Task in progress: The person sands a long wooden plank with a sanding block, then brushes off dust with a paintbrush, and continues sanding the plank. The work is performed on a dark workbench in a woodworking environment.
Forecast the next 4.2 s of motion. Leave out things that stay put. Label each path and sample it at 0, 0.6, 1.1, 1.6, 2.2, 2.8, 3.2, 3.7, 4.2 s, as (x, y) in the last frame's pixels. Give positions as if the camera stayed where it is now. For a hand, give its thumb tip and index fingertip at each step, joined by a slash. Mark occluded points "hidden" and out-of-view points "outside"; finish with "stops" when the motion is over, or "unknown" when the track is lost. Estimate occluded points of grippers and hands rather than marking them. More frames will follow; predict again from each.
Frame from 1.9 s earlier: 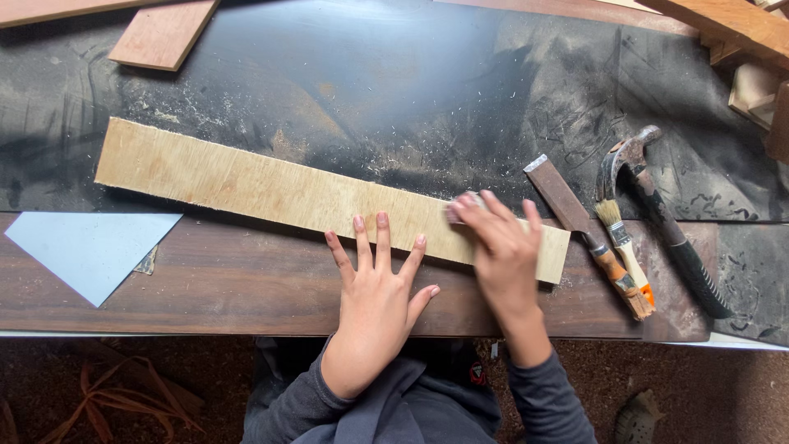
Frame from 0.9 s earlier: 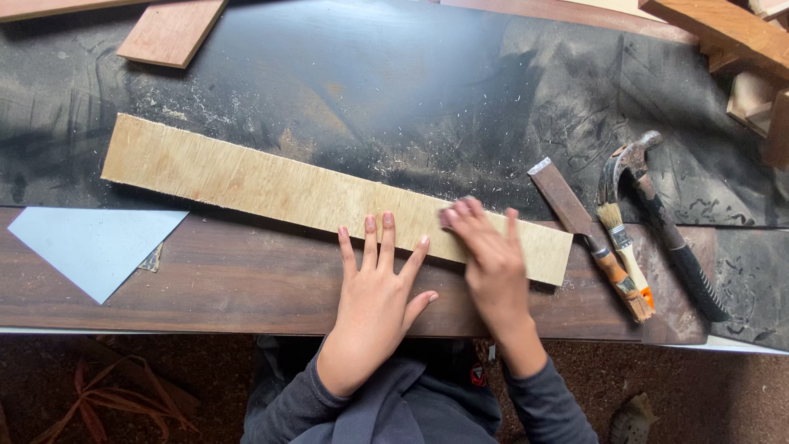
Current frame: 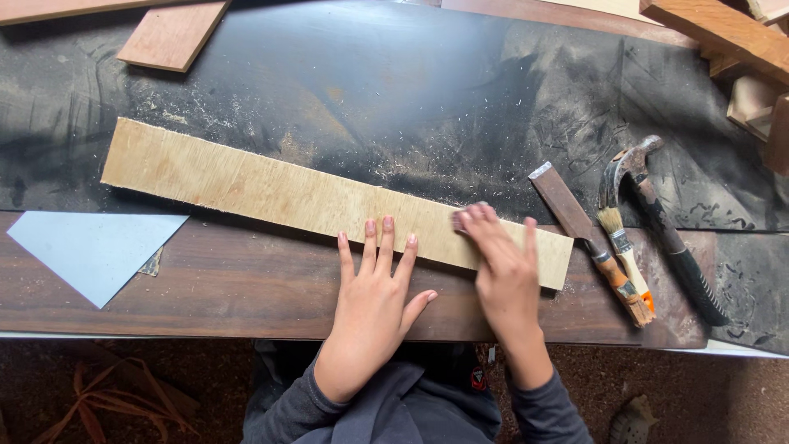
small folded maroon sandpaper: (467, 218) (512, 236) (522, 253) (554, 249) (553, 250) (541, 249) (572, 256) (576, 254) (552, 248)
left hand: (434, 292)/(411, 232) (464, 306)/(437, 239) (481, 318)/(469, 254) (503, 346)/(481, 270) (505, 346)/(485, 272) (501, 343)/(485, 271) (505, 348)/(486, 275) stops
right hand: (486, 242)/(457, 208) (516, 267)/(504, 228) (532, 285)/(521, 244) (549, 277)/(544, 242) (556, 264)/(544, 237) (536, 268)/(543, 249) (567, 275)/(581, 253) (577, 262)/(579, 245) (563, 250)/(557, 241)

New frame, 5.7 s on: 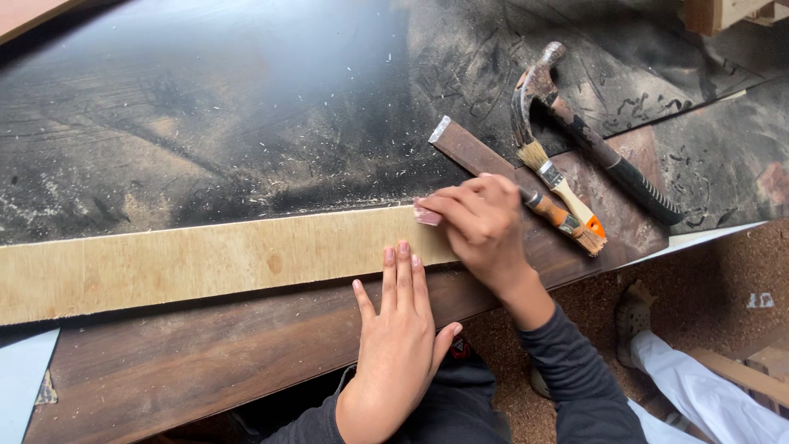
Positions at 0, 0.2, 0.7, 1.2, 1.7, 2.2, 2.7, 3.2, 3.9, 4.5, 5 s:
small folded maroon sandpaper: (428, 212) (432, 213) (396, 215) (420, 212) (429, 212) (422, 227) (421, 235) (420, 228) (401, 220) (384, 223) (330, 239)
left hand: (456, 326)/(413, 256) (455, 327)/(410, 257) (454, 327)/(407, 258) (455, 328)/(407, 259) (454, 328)/(408, 260) (381, 328)/(324, 272) (385, 322)/(326, 266) (394, 327)/(337, 265) (370, 312)/(346, 256) (315, 306)/(281, 252) (317, 306)/(276, 254)
right hand: (442, 212)/(428, 199) (443, 211)/(428, 199) (413, 221)/(399, 206) (419, 212)/(406, 199) (453, 215)/(433, 197) (449, 234)/(424, 212) (457, 239)/(427, 221) (446, 239)/(417, 219) (425, 239)/(383, 216) (402, 236)/(370, 216) (359, 248)/(315, 231)

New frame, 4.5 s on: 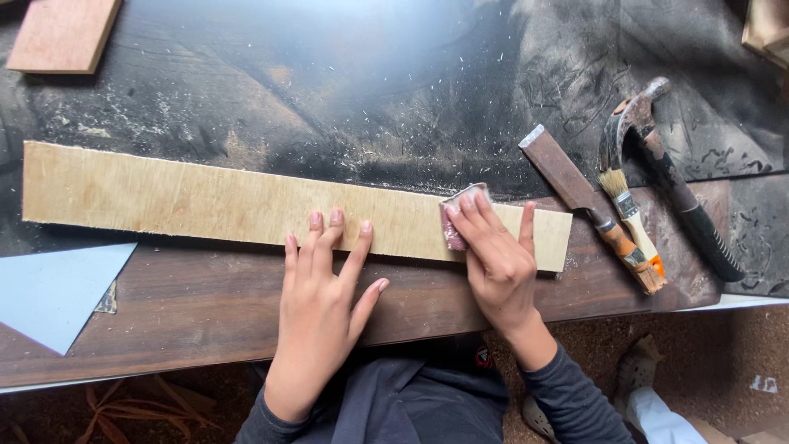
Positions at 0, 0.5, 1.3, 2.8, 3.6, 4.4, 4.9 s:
small folded maroon sandpaper: (461, 217) (411, 221) (391, 204) (341, 203) (311, 193) (321, 210) (292, 205)
left hand: (382, 282)/(366, 223) (385, 282)/(362, 223) (379, 283)/(350, 222) (359, 283)/(327, 229) (355, 285)/(328, 237) (349, 288)/(314, 238) (348, 285)/(315, 240)
right hand: (474, 234)/(452, 207) (434, 236)/(401, 210) (417, 220)/(386, 196) (355, 224)/(328, 202) (330, 222)/(294, 183) (342, 228)/(297, 203) (309, 231)/(270, 201)

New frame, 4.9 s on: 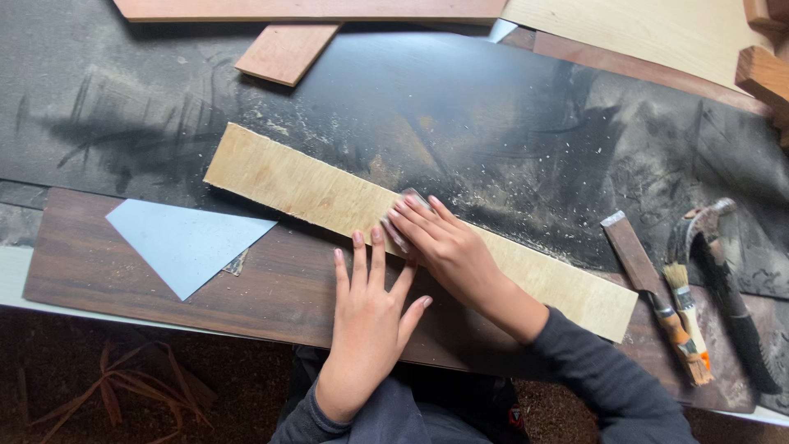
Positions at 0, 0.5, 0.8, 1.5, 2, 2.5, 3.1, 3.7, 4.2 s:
small folded maroon sandpaper: (403, 218) (382, 206) (395, 214) (358, 200) (341, 192) (365, 177) (355, 182) (351, 178) (362, 181)
left hand: (426, 298)/(410, 253) (426, 301)/(410, 254) (426, 301)/(412, 252) (403, 287)/(364, 240) stops
right hand: (407, 244)/(389, 210) (387, 227)/(372, 190) (397, 231)/(383, 198) (364, 221)/(352, 185) (351, 205)/(333, 176) (370, 185)/(371, 172) (363, 182)/(365, 168) (365, 204)/(360, 179) (367, 217)/(347, 179)

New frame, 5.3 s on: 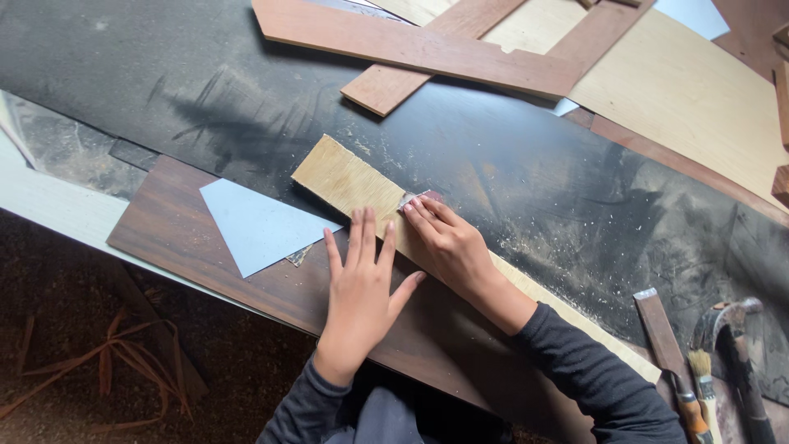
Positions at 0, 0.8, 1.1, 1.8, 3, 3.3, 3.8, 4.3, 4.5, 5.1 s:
small folded maroon sandpaper: (419, 203) (455, 233) (468, 245) (452, 244) (668, 407) (673, 400) (689, 371) (722, 402) (676, 389) (667, 403)
left hand: (419, 273)/(387, 220) (418, 272)/(390, 219) (421, 272)/(390, 222) (434, 288)/(403, 230) outside/(657, 406) outside/(650, 407) outside/(648, 401) outside/(653, 394) outside/(655, 396) outside/(651, 393)
right hand: (424, 236)/(409, 203) (460, 252)/(447, 233) (470, 267)/(457, 247) (446, 268)/(440, 247) (659, 430)/(672, 413) (661, 412)/(676, 400) (679, 393)/(691, 384) (733, 412)/(741, 405) (690, 392)/(692, 387) (675, 386)/(676, 380)

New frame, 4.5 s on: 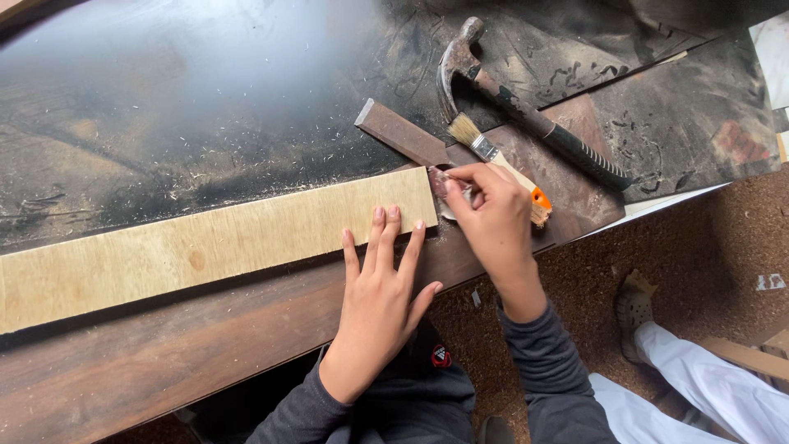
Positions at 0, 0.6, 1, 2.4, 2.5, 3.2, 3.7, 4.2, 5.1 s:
small folded maroon sandpaper: (444, 189) (444, 208) (441, 207) (404, 218) (390, 223) (389, 226) (397, 238) (414, 230) (390, 238)
left hand: (439, 284)/(417, 221) (435, 282)/(415, 220) (435, 280)/(414, 218) (354, 272)/(321, 221) stops
right hand: (454, 181)/(455, 174) (439, 188)/(439, 181) (434, 201)/(435, 191) (396, 239)/(401, 227) (388, 244)/(391, 232) (392, 245)/(398, 239) (384, 259)/(394, 240) (407, 234)/(411, 214) (403, 242)/(397, 234)

